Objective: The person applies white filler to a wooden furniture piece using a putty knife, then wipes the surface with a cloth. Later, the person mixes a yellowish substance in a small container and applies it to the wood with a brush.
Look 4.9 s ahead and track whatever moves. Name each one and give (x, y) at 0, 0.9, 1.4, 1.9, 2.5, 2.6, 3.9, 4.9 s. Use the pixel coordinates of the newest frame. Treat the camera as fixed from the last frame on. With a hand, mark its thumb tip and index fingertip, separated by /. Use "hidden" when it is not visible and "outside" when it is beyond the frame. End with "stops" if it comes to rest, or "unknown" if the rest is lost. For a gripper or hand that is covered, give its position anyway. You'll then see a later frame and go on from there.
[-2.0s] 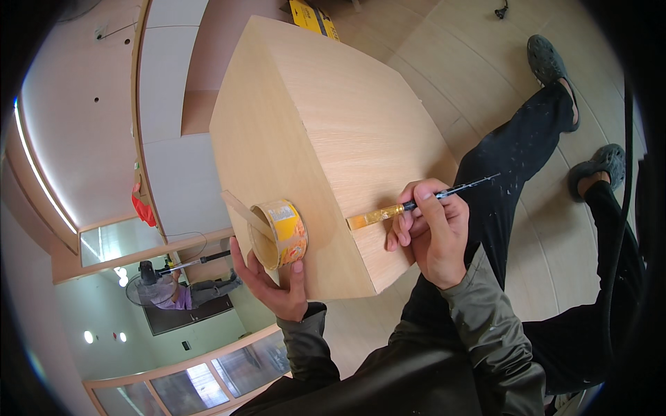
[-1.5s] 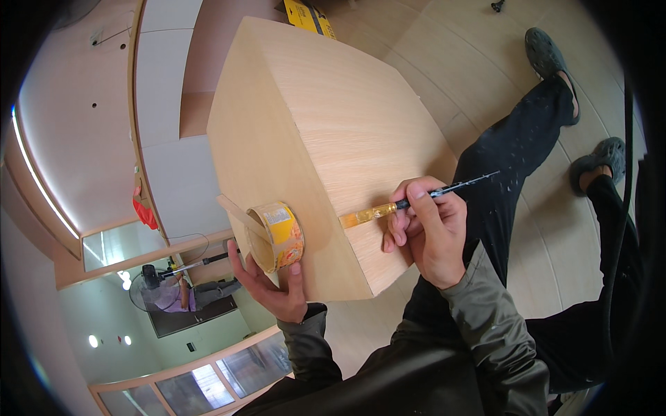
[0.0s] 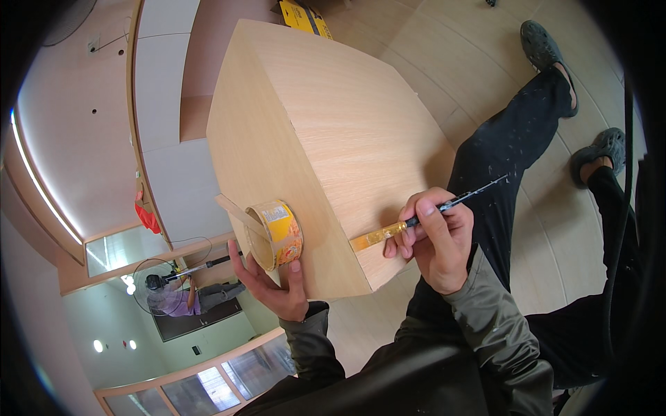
paintbrush with black handle and yellow tip: (428, 214) (434, 227) (442, 241) (444, 242) (446, 253) (448, 253) (463, 250) (466, 270)
right hand: (424, 200)/(404, 217) (428, 218)/(410, 232) (432, 231)/(417, 246) (435, 232)/(419, 246) (437, 243)/(423, 258) (438, 244)/(423, 259) (439, 247)/(426, 255) (460, 264)/(435, 265)

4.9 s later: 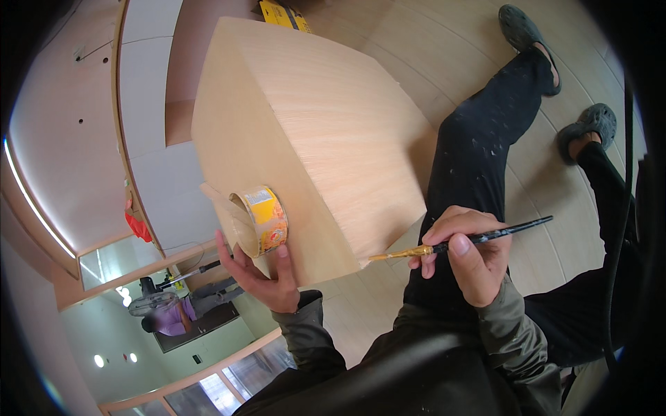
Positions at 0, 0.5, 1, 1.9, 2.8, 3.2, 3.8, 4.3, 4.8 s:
paintbrush with black handle and yellow tip: (459, 242) (456, 243) (458, 246) (462, 245) (472, 238) (477, 237) (474, 239) (473, 238) (464, 251)
right hand: (452, 237)/(426, 240) (442, 240)/(422, 247) (443, 243)/(423, 250) (443, 243)/(425, 249) (453, 235)/(435, 242) (457, 234)/(440, 239) (455, 235)/(439, 240) (454, 235)/(437, 241) (442, 250)/(426, 254)

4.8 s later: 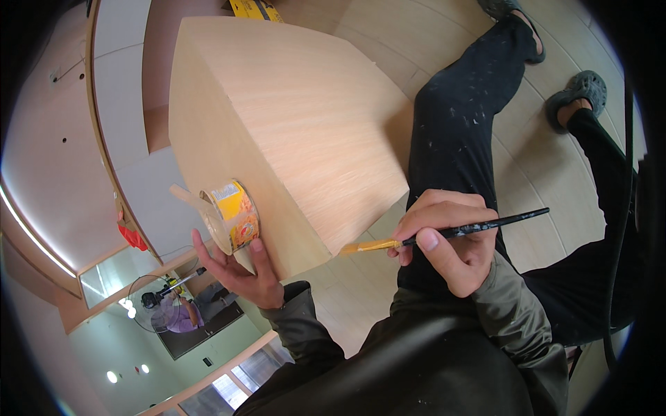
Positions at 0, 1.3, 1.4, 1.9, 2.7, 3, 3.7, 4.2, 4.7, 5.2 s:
paintbrush with black handle and yellow tip: (445, 233) (450, 232) (444, 229) (401, 179) (427, 164) (396, 157) (382, 155) (412, 143) (439, 156) (455, 159)
left hand: (255, 238)/(196, 233) (254, 239)/(198, 233) (255, 238)/(197, 232) (259, 239)/(199, 233) (253, 257)/(198, 254) (248, 255)/(198, 255) (251, 255)/(199, 253) (255, 253)/(203, 250) (259, 239)/(208, 234) (303, 241)/(302, 199)
right hand: (420, 233)/(402, 239) (431, 226)/(405, 227) (426, 223)/(402, 221) (366, 178)/(348, 171) (392, 160)/(376, 165) (369, 158)/(354, 173) (358, 151)/(342, 172) (403, 128)/(376, 150) (430, 143)/(398, 146) (434, 144)/(409, 141)

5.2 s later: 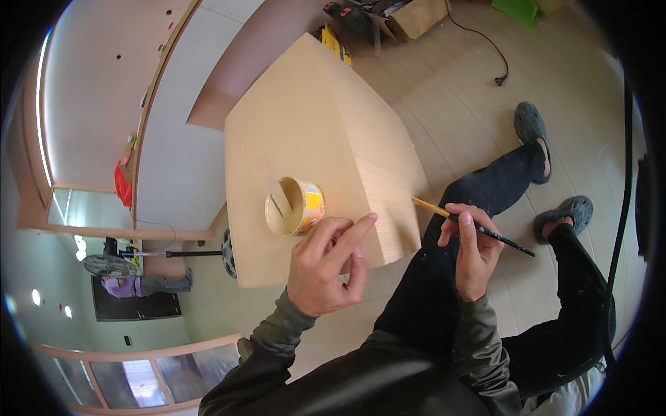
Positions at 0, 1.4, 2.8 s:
paintbrush with black handle and yellow tip: (472, 226) (500, 226) (608, 165)
left hand: (352, 251)/(372, 218) (357, 264)/(346, 270) (280, 244)/(273, 236)
right hand: (464, 213)/(448, 208) (497, 216)/(486, 217) (613, 157)/(601, 141)

